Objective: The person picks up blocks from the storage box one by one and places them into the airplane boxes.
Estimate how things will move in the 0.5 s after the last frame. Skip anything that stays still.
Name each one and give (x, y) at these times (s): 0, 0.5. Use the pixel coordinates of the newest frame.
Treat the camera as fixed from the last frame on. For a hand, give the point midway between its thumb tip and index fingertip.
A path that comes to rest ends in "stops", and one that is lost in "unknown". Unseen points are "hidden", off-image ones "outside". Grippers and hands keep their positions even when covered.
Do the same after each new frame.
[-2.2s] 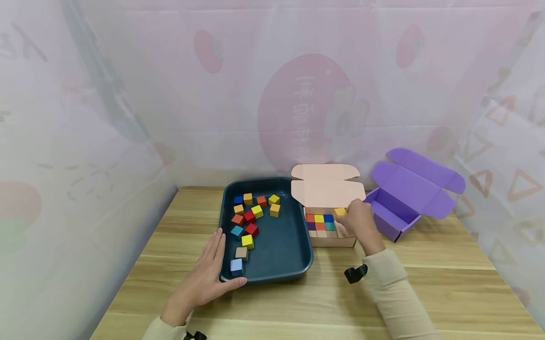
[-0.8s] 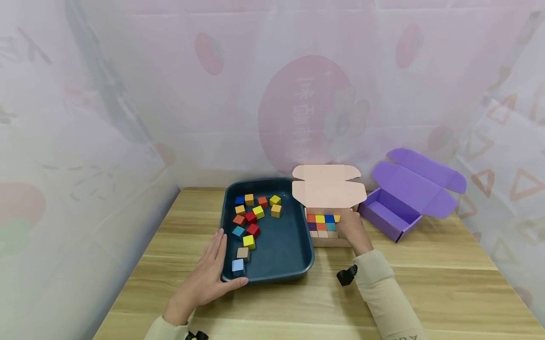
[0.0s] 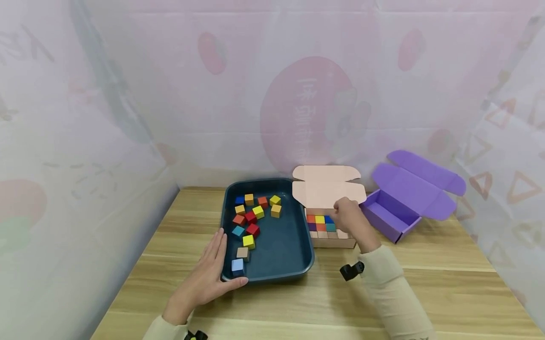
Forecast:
right hand: (326, 216) (288, 203)

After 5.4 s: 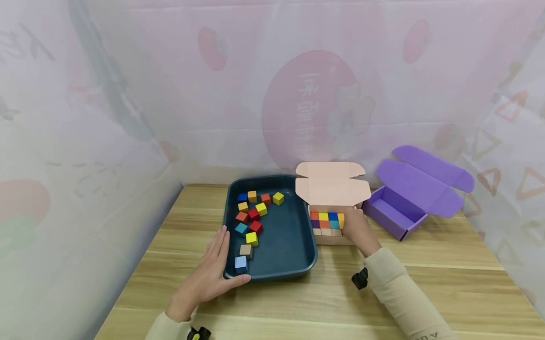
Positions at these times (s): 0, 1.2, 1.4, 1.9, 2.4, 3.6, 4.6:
plain wooden block: (246, 251) (246, 251) (246, 251) (246, 251) (245, 251) (308, 235) (349, 228)
right hand: (336, 218) (257, 241) (250, 248) (243, 251) (240, 251) (303, 235) (343, 228)

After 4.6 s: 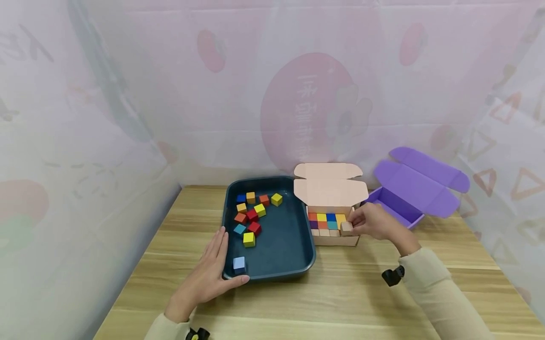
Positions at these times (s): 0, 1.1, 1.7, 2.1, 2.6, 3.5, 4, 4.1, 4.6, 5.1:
pink cardboard airplane box: (331, 212) (331, 212) (331, 212) (331, 212) (331, 212) (330, 210) (328, 197) (328, 194) (327, 186) (327, 185)
right hand: (341, 228) (342, 229) (342, 228) (342, 227) (338, 215) (330, 216) (329, 204) (327, 203) (326, 192) (341, 200)

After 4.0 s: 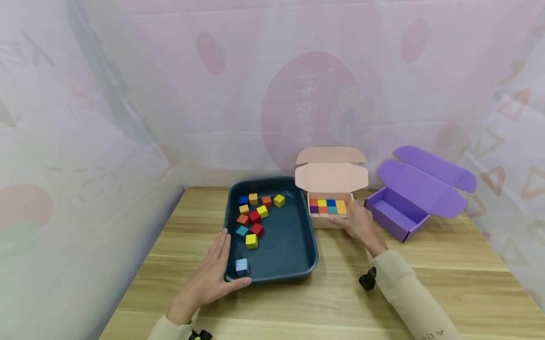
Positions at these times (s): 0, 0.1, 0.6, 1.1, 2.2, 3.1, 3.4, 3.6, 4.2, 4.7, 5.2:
pink cardboard airplane box: (331, 197) (331, 195) (330, 187) stops
purple cardboard airplane box: (412, 198) (412, 198) (412, 198) (412, 198) (411, 198) (409, 209) (398, 221) (395, 223) (367, 222) stops
right hand: (332, 205) (330, 204) (329, 193) (345, 201) (405, 221) (409, 234) (400, 247) (393, 249) (361, 248) (372, 249) (362, 243)

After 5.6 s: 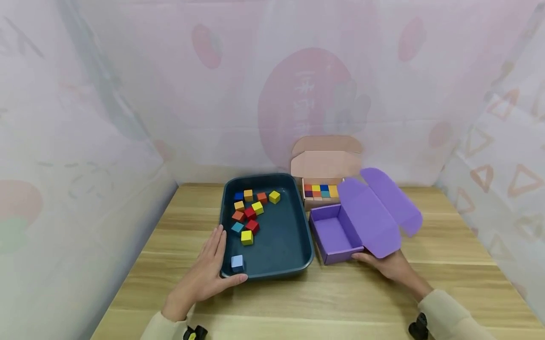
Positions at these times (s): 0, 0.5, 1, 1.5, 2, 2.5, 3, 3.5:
right hand: (351, 240) (347, 246) (341, 284) (287, 273) (245, 252) (231, 258) (230, 260) unknown

